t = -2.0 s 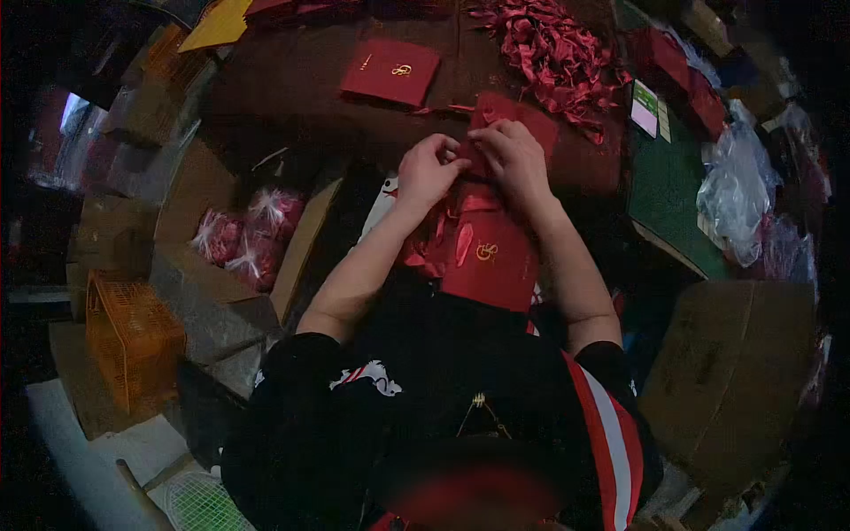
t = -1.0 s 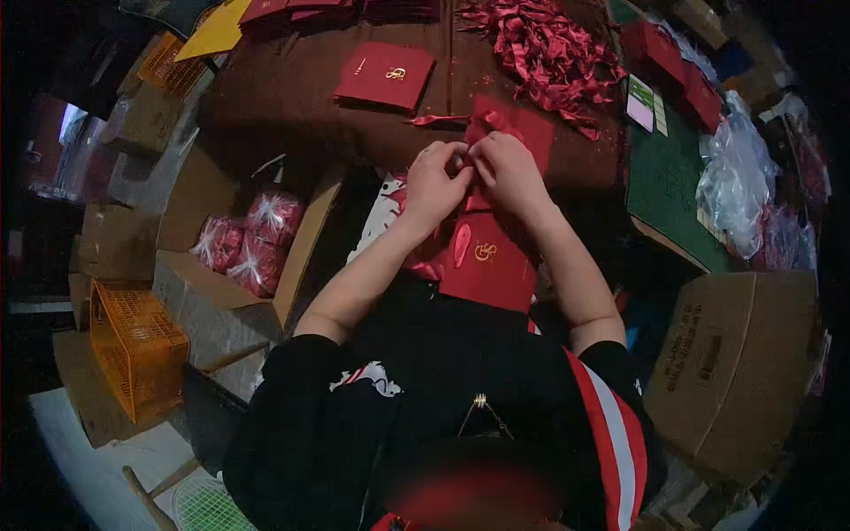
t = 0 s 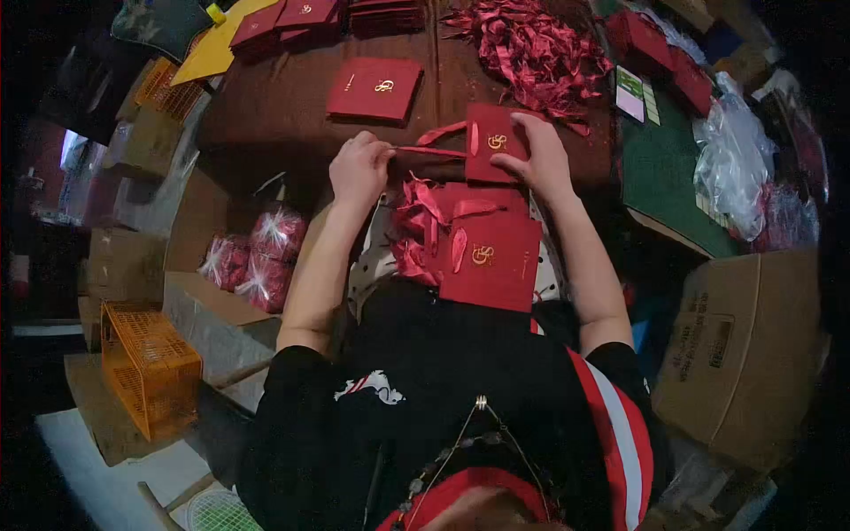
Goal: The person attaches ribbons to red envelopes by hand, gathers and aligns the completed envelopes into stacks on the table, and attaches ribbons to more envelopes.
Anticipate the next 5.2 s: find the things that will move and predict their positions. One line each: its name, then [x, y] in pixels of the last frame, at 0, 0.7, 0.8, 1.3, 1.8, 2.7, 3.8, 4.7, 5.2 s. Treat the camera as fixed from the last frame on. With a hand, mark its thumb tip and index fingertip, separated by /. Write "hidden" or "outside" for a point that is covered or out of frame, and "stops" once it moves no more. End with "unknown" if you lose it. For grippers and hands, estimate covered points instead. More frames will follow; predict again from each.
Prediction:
red envelope with gold logo: [499, 142] [504, 136] [475, 128] [470, 154] [473, 154] [473, 181] [482, 177] [499, 168] [500, 163]
red satin ribbon: hidden [563, 111] [560, 113] [564, 136] [536, 126] [452, 119] [463, 130] [497, 126] [511, 125]
left hand: [391, 152]/[389, 151] [451, 144]/[464, 132] [417, 112]/[425, 99] [442, 107]/[434, 91] [454, 159]/[424, 132] [455, 158]/[439, 127] [438, 139]/[441, 132] [470, 174]/[467, 146] [472, 164]/[471, 136]
right hand: [496, 157]/[517, 116] [559, 114]/[563, 104] [562, 114]/[564, 107] [583, 132]/[586, 120] [535, 129]/[534, 121] [461, 138]/[459, 130] [472, 147]/[474, 119] [538, 106]/[563, 115] [581, 105]/[571, 99]

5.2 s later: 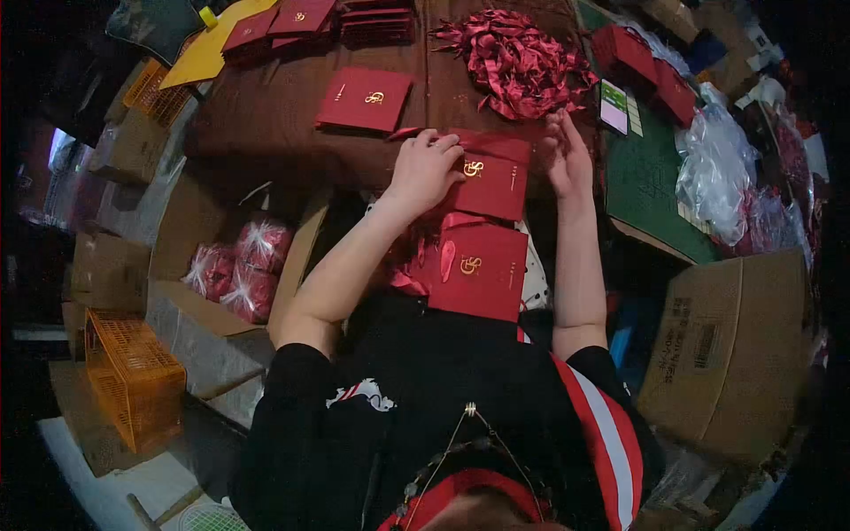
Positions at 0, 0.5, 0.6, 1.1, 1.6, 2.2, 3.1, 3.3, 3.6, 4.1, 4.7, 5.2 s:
red envelope with gold logo: [487, 175] [482, 160] [480, 161] [485, 152] [491, 157] [504, 148] [483, 139] [484, 140] [485, 147] [472, 241] [472, 260] [472, 260]
red envelope with gold logo: [365, 100] [365, 100] [365, 100] [365, 100] [365, 100] [365, 100] [365, 100] [365, 100] [365, 100] [365, 100] [367, 103] [442, 148]
red satin ribbon: [498, 138] [476, 136] [477, 136] [466, 147] [467, 145] [479, 134] [430, 151] [416, 156] [428, 118] [432, 231] [437, 260] [437, 260]
red satin ribbon: hidden hidden hidden hidden hidden hidden hidden hidden hidden [513, 111] [485, 106] [479, 116]
left hand: [460, 176]/[459, 149] [448, 185]/[426, 164] [452, 195]/[431, 173] [449, 191]/[434, 173] [449, 191]/[441, 171] [440, 175]/[452, 160] [395, 153]/[391, 156] [378, 157]/[373, 140] [453, 182]/[467, 152] [452, 297]/[462, 276] [404, 139]/[379, 106] [450, 165]/[440, 137]
right hand: [567, 119]/[557, 113] [472, 159]/[473, 153] [472, 157]/[473, 148] [465, 178]/[466, 168] [456, 191]/[461, 183] [468, 172]/[469, 163] [481, 138]/[491, 132] [474, 139]/[483, 134] [480, 132]/[481, 132] [518, 112]/[520, 106] [485, 123]/[481, 110] [476, 117]/[475, 115]

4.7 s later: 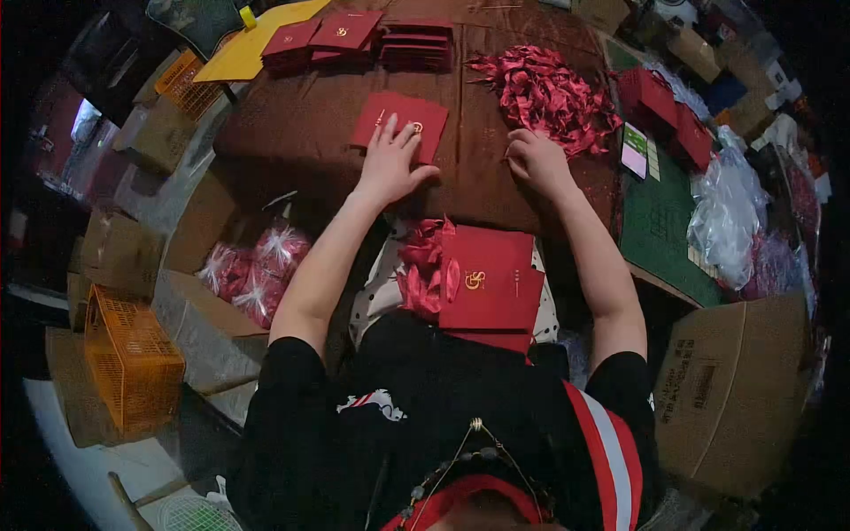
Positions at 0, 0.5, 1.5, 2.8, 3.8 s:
red envelope with gold logo: [402, 127] [470, 181] [481, 175] [487, 208] [499, 202]
red satin ribbon: [514, 143] [508, 152] [525, 155] [474, 145] [454, 174]
left hand: [435, 168]/[414, 132] [478, 199]/[471, 170] [455, 160]/[443, 142] [470, 180]/[466, 148] [415, 171]/[417, 166]
right hand: [513, 160]/[510, 147] [506, 153]/[504, 151] [524, 159]/[523, 158] [475, 157]/[484, 157] [486, 180]/[500, 154]

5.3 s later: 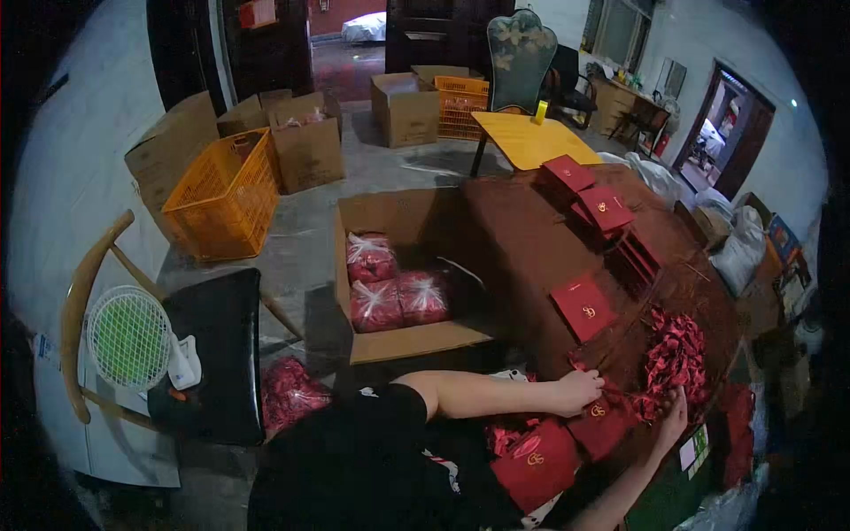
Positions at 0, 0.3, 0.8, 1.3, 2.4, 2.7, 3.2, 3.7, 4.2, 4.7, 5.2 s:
red envelope with gold logo: [602, 422] [609, 415] [595, 405] [618, 411] [615, 416] [609, 411] [614, 416] [600, 399] [595, 406] [588, 411] [586, 411]
red satin ribbon: [635, 402] [633, 385] [607, 373] [606, 375] [602, 383] [585, 377] [609, 372] hidden hidden hidden hidden
red satin ribbon: hidden hidden hidden hidden hidden hidden hidden [646, 414] [664, 445] [612, 384] [604, 387]
left hand: [577, 414]/[593, 397] [589, 402]/[604, 390] [584, 413]/[590, 388] [581, 410]/[590, 389] [591, 393]/[594, 390] [575, 356]/[574, 357] [584, 402]/[601, 402] [613, 362]/[620, 356] [591, 391]/[593, 361] [590, 394]/[590, 368] [588, 397]/[589, 372]
right hand: [652, 387]/[648, 383] [649, 390]/[649, 378] [617, 396]/[619, 384] [603, 407]/[608, 402] [593, 403]/[598, 403] [606, 406]/[626, 402] [630, 410]/[630, 406] [639, 423]/[642, 420] [667, 448]/[671, 451] [612, 395]/[618, 389] [608, 391]/[611, 386]

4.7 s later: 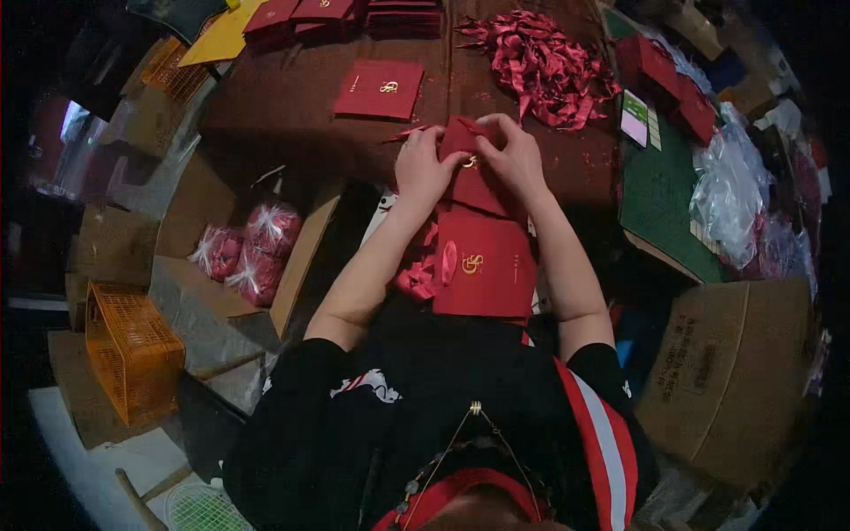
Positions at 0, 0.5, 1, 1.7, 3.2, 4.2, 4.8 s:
red envelope with gold logo: [478, 170] [478, 172] [480, 172] [481, 172] [501, 171] [500, 172] [502, 158]
red satin ribbon: [473, 126] [471, 135] [473, 140] [472, 141] [480, 132] [457, 138] [508, 137]
left hand: [464, 154]/[438, 132] [465, 158]/[438, 137] [467, 158]/[439, 137] [465, 157]/[443, 138] [473, 141]/[469, 129] [443, 136]/[439, 109] [470, 157]/[475, 130]
right hand: [484, 135]/[485, 125] [478, 135]/[477, 128] [478, 133]/[486, 126] [484, 140]/[488, 136] [489, 136]/[499, 127] [483, 149]/[489, 127] [541, 111]/[549, 108]

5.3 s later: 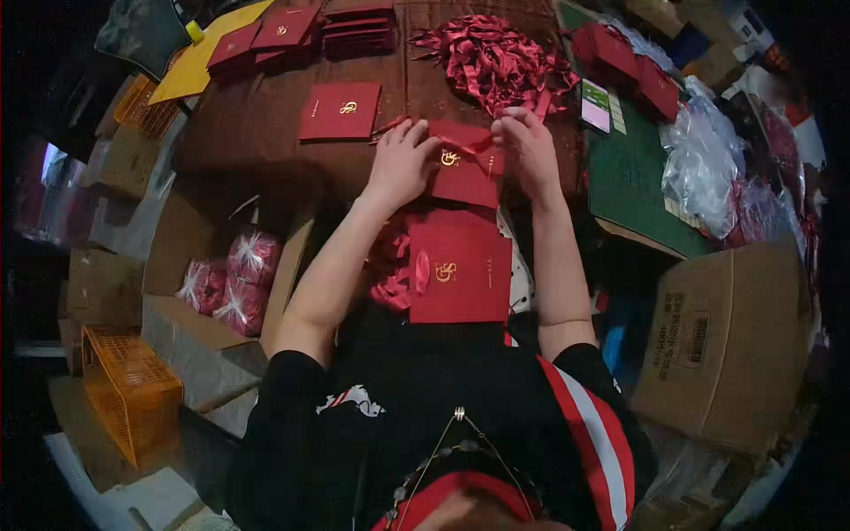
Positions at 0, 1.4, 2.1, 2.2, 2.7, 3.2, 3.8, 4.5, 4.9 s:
red envelope with gold logo: [464, 163] [474, 155] [474, 146] [475, 144] [470, 146] [471, 155] [464, 251] stops
red envelope with gold logo: [340, 110] [340, 110] [340, 110] [340, 110] [340, 110] [340, 110] [340, 110] [401, 140] [416, 147]
red satin ribbon: [471, 145] [444, 145] [445, 139] [445, 137] [397, 159] [422, 127] [425, 247] [432, 250] [432, 250]
red satin ribbon: hidden hidden hidden hidden hidden hidden [524, 115] [481, 114] [497, 130]
left hand: [432, 162]/[435, 137] [422, 168]/[418, 171] [432, 169]/[433, 158] [432, 169]/[434, 160] [361, 156]/[353, 139] [430, 182]/[447, 161] [418, 303]/[430, 276] [419, 188]/[405, 151] [410, 191]/[416, 150]
right hand: [504, 116]/[502, 112] [433, 177]/[438, 173] [451, 164]/[452, 158] [448, 165]/[451, 157] [458, 151]/[468, 143] [505, 130]/[503, 128] [525, 122]/[526, 123] [491, 151]/[485, 145] [510, 169]/[506, 162]

